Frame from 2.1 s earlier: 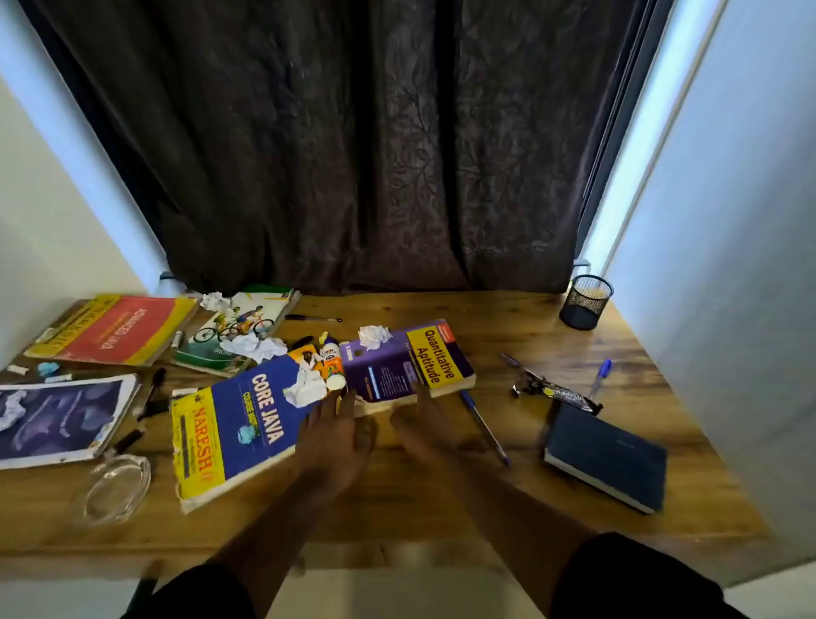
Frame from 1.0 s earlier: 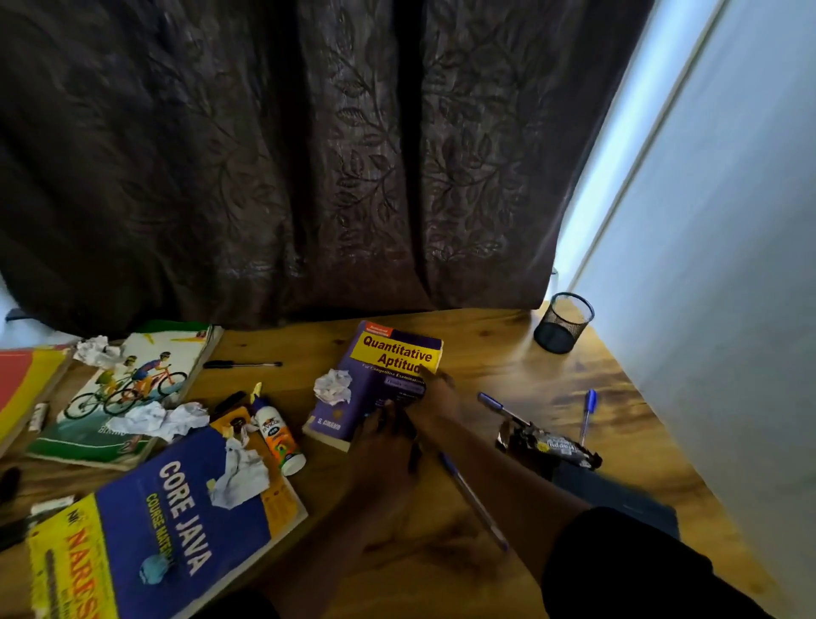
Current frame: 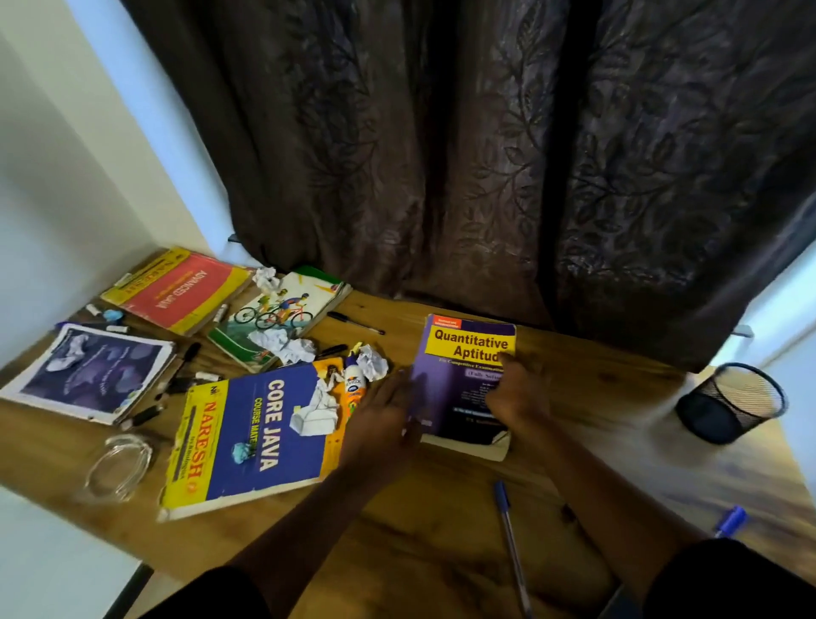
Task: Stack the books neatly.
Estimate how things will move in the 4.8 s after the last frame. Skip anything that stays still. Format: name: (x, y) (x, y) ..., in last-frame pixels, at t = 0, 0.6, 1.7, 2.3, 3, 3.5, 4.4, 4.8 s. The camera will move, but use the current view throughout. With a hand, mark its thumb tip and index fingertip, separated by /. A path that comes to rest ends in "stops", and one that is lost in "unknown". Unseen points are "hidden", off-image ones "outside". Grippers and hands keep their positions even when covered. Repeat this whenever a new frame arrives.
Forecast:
blue and yellow Core Java book: (258, 434) (266, 438) (258, 390) (241, 295) (323, 425) (389, 604) (493, 609) (532, 597)
left hand: (416, 419)/(418, 370) (265, 395)/(270, 361) (276, 331)/(272, 315) (245, 247)/(243, 232) (306, 363)/(307, 351) (355, 528)/(351, 516) (444, 531)/(425, 532) (479, 526)/(461, 514)
right hand: (485, 398)/(496, 361) (308, 446)/(286, 421) (319, 384)/(338, 342) (274, 377)/(307, 343) (372, 454)/(385, 435) (453, 599)/(452, 576) (559, 596)/(581, 589) (596, 578)/(613, 577)

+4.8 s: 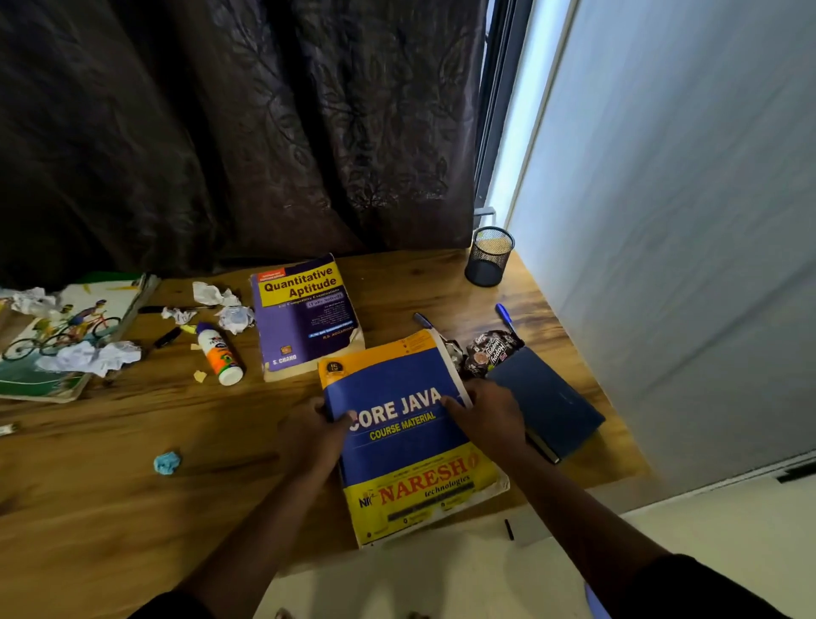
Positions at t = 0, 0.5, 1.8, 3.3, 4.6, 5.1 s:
blue and yellow Core Java book: (408, 434) (426, 426) (430, 397) stops
green Mountain Biking notebook: (64, 334) (64, 334) (64, 334) (64, 334) (58, 327) (5, 338)
left hand: (355, 409)/(339, 410) (375, 398)/(362, 395) (315, 380)/(306, 344) (5, 403)/(3, 376) outside outside
right hand: (442, 396)/(454, 392) (458, 395)/(473, 388) (409, 360)/(416, 317) (94, 410)/(85, 386) (73, 411)/(102, 329) (87, 351)/(107, 349)

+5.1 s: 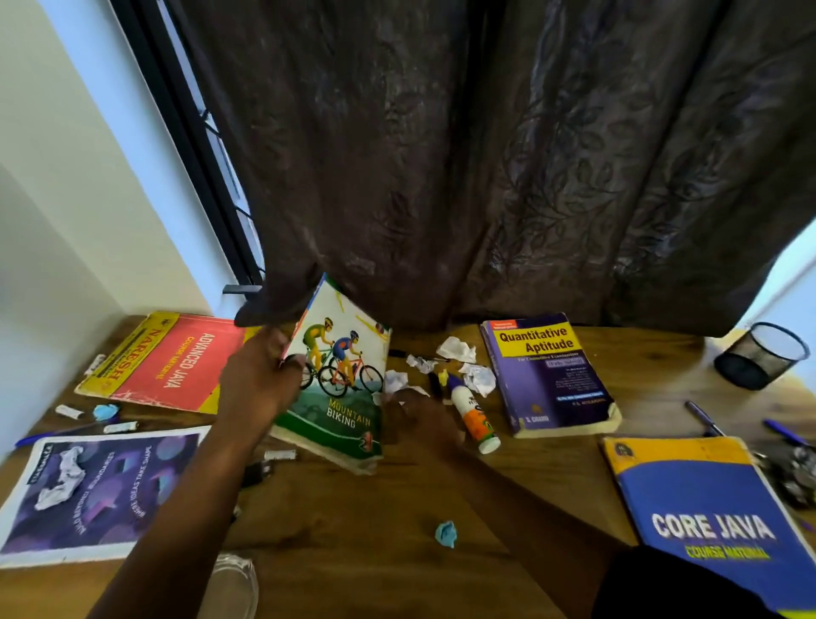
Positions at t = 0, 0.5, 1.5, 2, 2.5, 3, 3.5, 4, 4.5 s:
green Mountain Biking notebook: (334, 376) (427, 448) (580, 571) (583, 579) (550, 485) stops
purple notebook with white border: (99, 493) (99, 493) (99, 493) (99, 493) (99, 493) (112, 491) (101, 477) (85, 372) (343, 420)
left hand: (303, 355)/(290, 348) (399, 466)/(387, 462) (532, 573)/(518, 553) (512, 558)/(510, 565) (267, 524)/(234, 509) (105, 501)/(69, 555) (104, 497)/(81, 506) (46, 403)/(15, 416) (290, 441)/(280, 427)
right hand: (387, 399)/(387, 396) (463, 455)/(461, 438) (630, 550)/(630, 532) (627, 542)/(617, 514) (424, 540)/(418, 508) (280, 548)/(276, 510) (285, 558)/(273, 523) (277, 560)/(264, 521) (408, 357)/(363, 377)

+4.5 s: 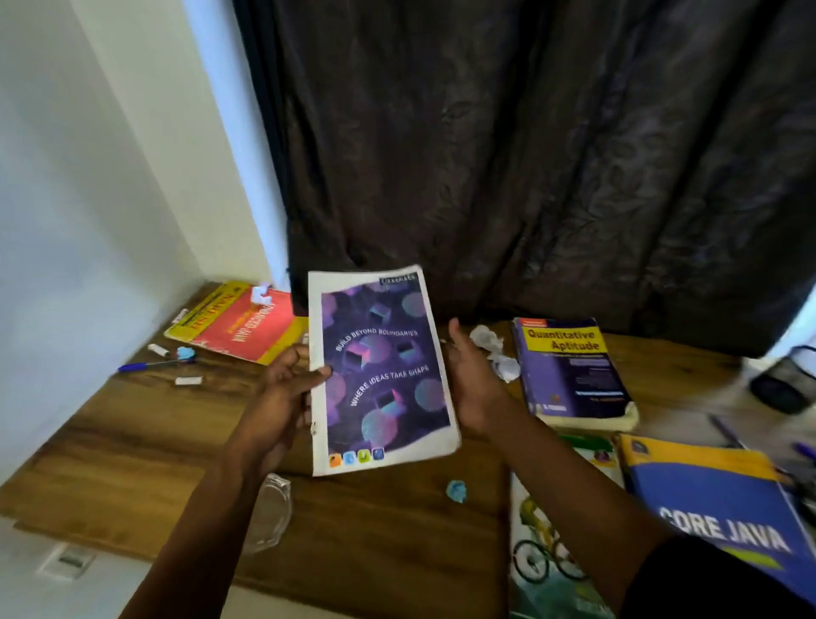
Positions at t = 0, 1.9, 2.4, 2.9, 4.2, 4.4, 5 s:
purple notebook with white border: (379, 370) (579, 540) stops
left hand: (338, 369)/(329, 363) (521, 527)/(517, 490) (308, 563)/(322, 556) (235, 382)/(233, 379) (259, 361)/(236, 347) stops
right hand: (439, 324)/(399, 339) (609, 528)/(610, 489) unknown

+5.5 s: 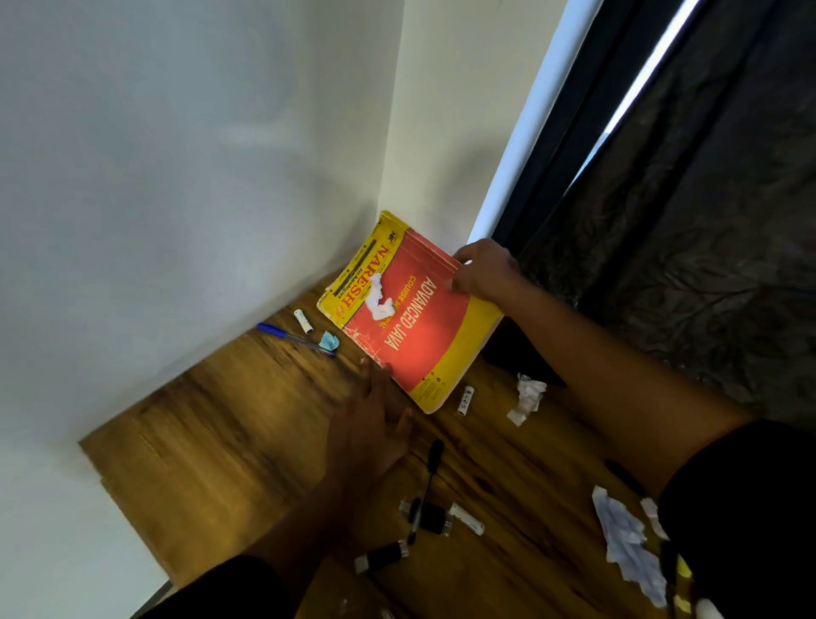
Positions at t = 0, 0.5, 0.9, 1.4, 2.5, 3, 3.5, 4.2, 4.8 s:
red and yellow Advanced Java book: (408, 311) (483, 277) (562, 348) (743, 548) outside outside outside outside outside
left hand: (412, 409)/(384, 361) (412, 407)/(391, 368) (513, 305)/(483, 226) outside/(800, 493) outside outside outside outside outside
right hand: (456, 286)/(447, 271) (519, 246)/(513, 241) (633, 307)/(599, 272) outside outside outside outside outside outside

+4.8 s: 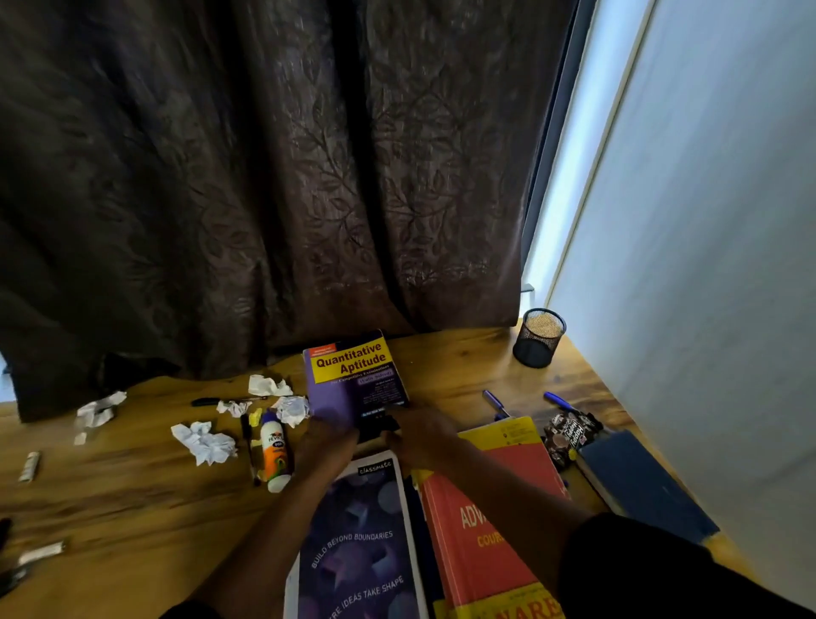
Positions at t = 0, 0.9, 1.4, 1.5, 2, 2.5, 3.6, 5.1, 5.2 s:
purple Quantitative Aptitude book: (356, 384) (359, 369) (421, 393) (442, 413) (514, 528) (514, 537) (517, 527) (528, 532) (528, 532)
dark blue hardcover diary: (644, 488) (644, 488) (644, 488) (644, 488) (644, 488) (644, 488) (644, 488) (638, 483) (631, 465)
left hand: (355, 428)/(347, 429) (340, 379)/(325, 378) (389, 424)/(387, 411) (413, 453)/(409, 437) (487, 583)/(470, 572) (498, 555)/(456, 564) (479, 555)/(451, 553) (696, 563)/(668, 502) (709, 537)/(663, 485)
right hand: (386, 431)/(385, 405) (397, 382)/(403, 401) (447, 402)/(438, 401) (469, 418)/(460, 413) (540, 528)/(532, 504) (538, 530)/(548, 497) (540, 524)/(533, 500) (628, 463)/(644, 441) (618, 450)/(637, 421)

